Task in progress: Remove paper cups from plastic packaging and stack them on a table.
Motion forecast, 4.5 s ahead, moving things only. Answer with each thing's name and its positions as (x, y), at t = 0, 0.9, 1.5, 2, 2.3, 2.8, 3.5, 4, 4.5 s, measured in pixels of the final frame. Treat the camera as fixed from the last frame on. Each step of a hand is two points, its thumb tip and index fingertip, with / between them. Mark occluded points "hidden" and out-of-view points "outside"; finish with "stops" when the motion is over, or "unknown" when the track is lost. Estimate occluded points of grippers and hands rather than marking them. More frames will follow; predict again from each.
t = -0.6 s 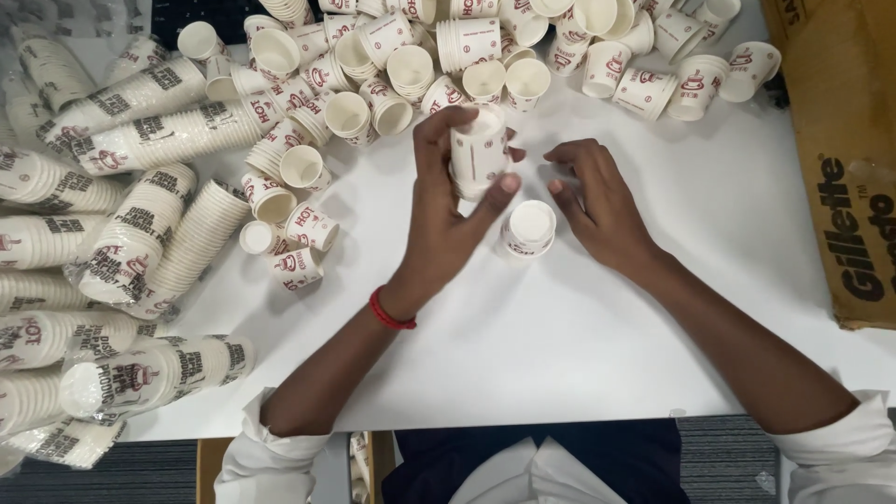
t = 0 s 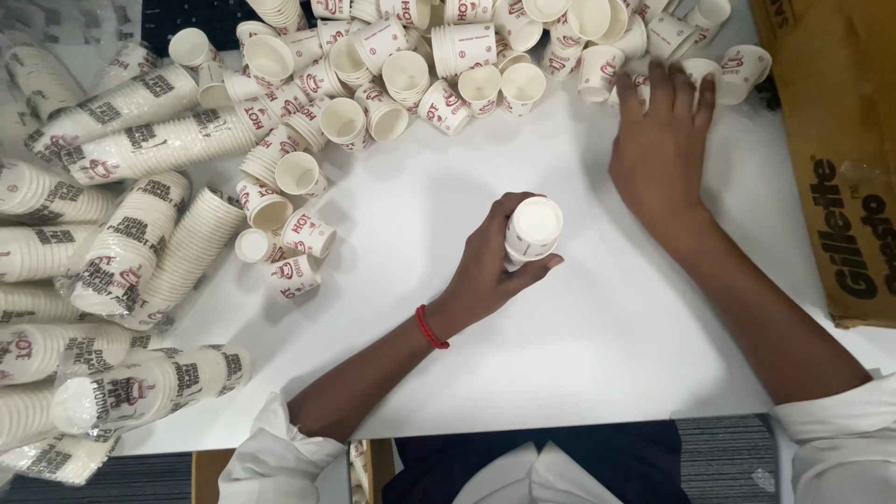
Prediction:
short stack of paper cups: (644, 84) (531, 209) (532, 219) hidden hidden hidden hidden hidden hidden
thick stack of paper cups: (463, 48) (463, 48) (496, 151) (536, 216) (536, 216) (536, 216) hidden hidden hidden
small stack of red-printed paper cups: (445, 108) (445, 108) (445, 108) (445, 108) (454, 130) (469, 164) (536, 210) stops
white paper cup with HOT print: (522, 87) (522, 87) (522, 87) (522, 87) (545, 117) (552, 145) (584, 106) (497, 133) (497, 133)
white paper cup with red print: hidden hidden hidden hidden hidden hidden hidden (546, 199) (632, 134)
left hand: (559, 260)/(531, 194) (468, 154)/(475, 113) (501, 165)/(481, 98) (516, 236)/(501, 157) (422, 179)/(443, 139) (500, 192)/(438, 118) (233, 150)/(188, 117) (162, 161)/(115, 113) (137, 167)/(89, 122)
right hand: (631, 128)/(627, 78) (547, 242)/(534, 205) (578, 183)/(565, 137) (555, 158)/(526, 108) (553, 148)/(531, 93) (563, 172)/(546, 122) (547, 179)/(555, 141) (526, 243)/(565, 136) (649, 149)/(686, 117)

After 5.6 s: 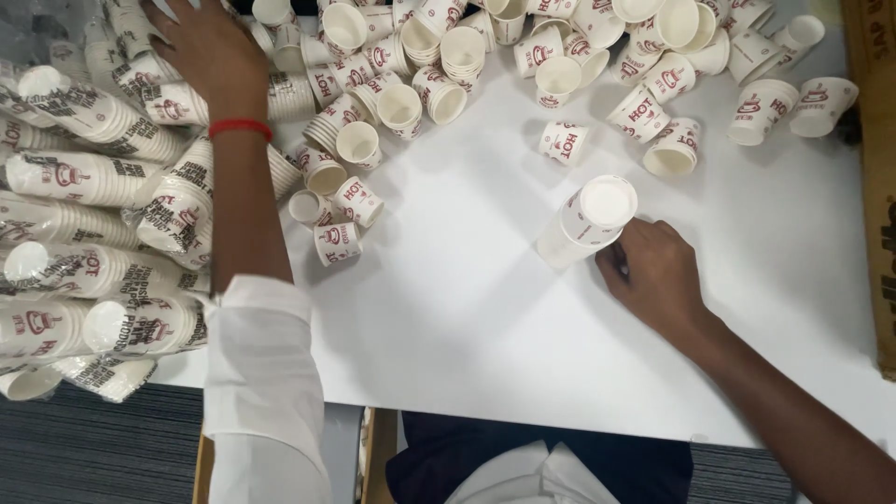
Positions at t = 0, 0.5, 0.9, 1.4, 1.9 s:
left hand: (241, 30)/outside (210, 15)/outside outside outside unknown
right hand: (604, 255)/(617, 250) (606, 269)/(618, 257) (607, 267)/(614, 233) (605, 259)/(613, 225) (609, 244)/(616, 225)

